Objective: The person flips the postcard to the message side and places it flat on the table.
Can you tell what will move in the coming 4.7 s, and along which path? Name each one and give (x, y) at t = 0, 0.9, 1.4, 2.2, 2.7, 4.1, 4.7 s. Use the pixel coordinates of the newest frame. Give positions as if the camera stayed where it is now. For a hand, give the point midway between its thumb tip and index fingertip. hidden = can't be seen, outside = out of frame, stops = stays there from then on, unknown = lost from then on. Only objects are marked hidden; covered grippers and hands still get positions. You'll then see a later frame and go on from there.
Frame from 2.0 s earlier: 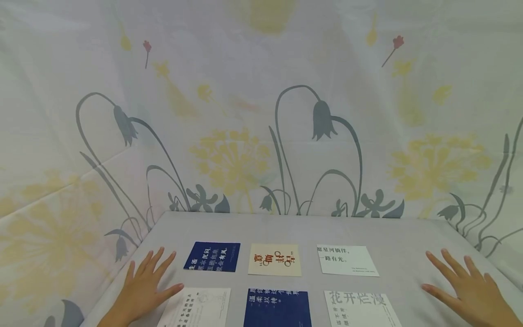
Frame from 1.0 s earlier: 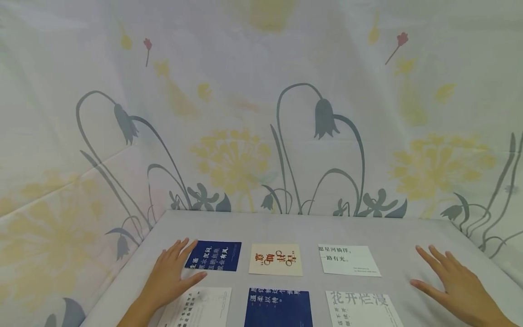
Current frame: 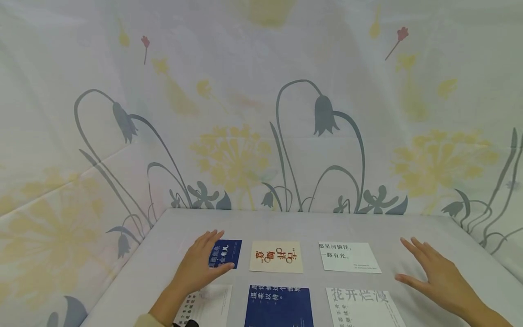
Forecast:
left hand: (231, 247) (252, 246) (264, 245) (288, 243) (301, 244) (330, 247) (329, 248)
right hand: (399, 254) (386, 253) (381, 253) (376, 250) (374, 250) (364, 248) (364, 252)

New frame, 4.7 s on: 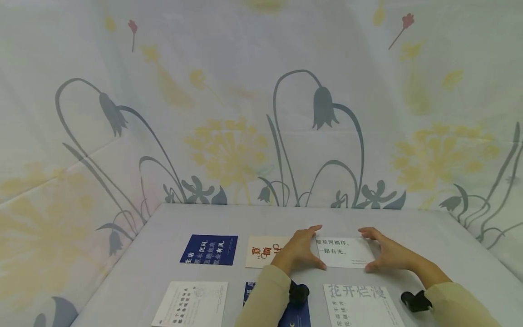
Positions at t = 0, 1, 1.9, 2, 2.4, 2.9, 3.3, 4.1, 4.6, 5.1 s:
white postcard with two lines of dark green text: (345, 253) (346, 251) (348, 245) (348, 245) (348, 241) stops
left hand: (326, 244) (329, 252) (325, 240) (324, 239) (322, 234) (319, 229) stops
right hand: (362, 248) (361, 256) (364, 248) (363, 248) (365, 238) (371, 228) (371, 231) stops

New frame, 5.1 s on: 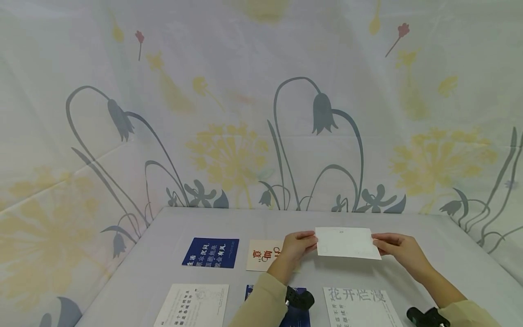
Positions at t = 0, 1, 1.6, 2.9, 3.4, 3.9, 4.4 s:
white postcard with two lines of dark green text: (346, 243) (347, 254) (345, 258) stops
left hand: (318, 236) (320, 248) (320, 253) (319, 249) (324, 257) (332, 273) (337, 297)
right hand: (374, 236) (372, 248) (370, 253) (372, 249) (370, 254) (366, 267) (373, 298)

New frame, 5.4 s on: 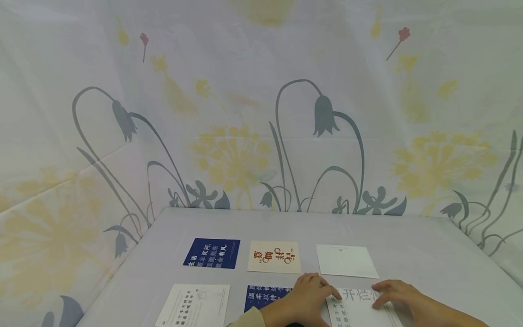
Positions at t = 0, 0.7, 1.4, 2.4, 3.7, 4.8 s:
white postcard with large grey characters: (362, 309) (361, 305) (360, 287) (361, 276) (361, 274) (365, 281)
left hand: (340, 313) (342, 312) (338, 293) (335, 277) (329, 269) (329, 275)
right hand: (384, 320) (384, 316) (380, 289) (388, 264) (398, 274) (397, 278)

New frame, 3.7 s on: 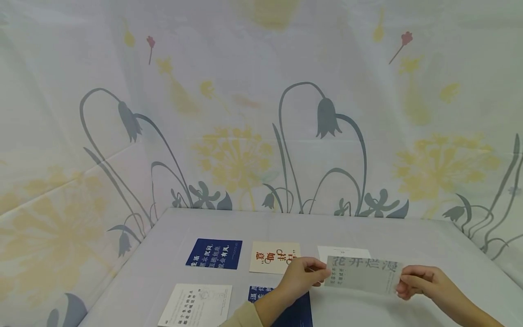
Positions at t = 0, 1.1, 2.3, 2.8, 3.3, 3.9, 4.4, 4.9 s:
white postcard with large grey characters: (364, 275) (367, 284) (365, 291) (365, 297) (363, 305) (362, 309) stops
left hand: (331, 271) (331, 276) (329, 276) (329, 282) (329, 292) (329, 299) stops

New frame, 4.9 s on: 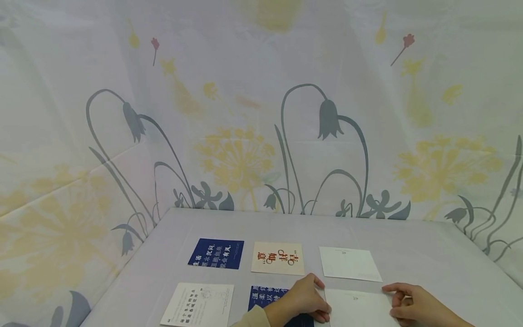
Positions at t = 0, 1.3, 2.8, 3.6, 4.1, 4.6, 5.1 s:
white postcard with large grey characters: (362, 310) (345, 302) stops
left hand: (330, 299) (312, 272) (281, 255) (268, 249) (264, 251) (263, 253) (264, 259)
right hand: (388, 300) (355, 274) (321, 253) (309, 250) (301, 249) (295, 257) (295, 263)

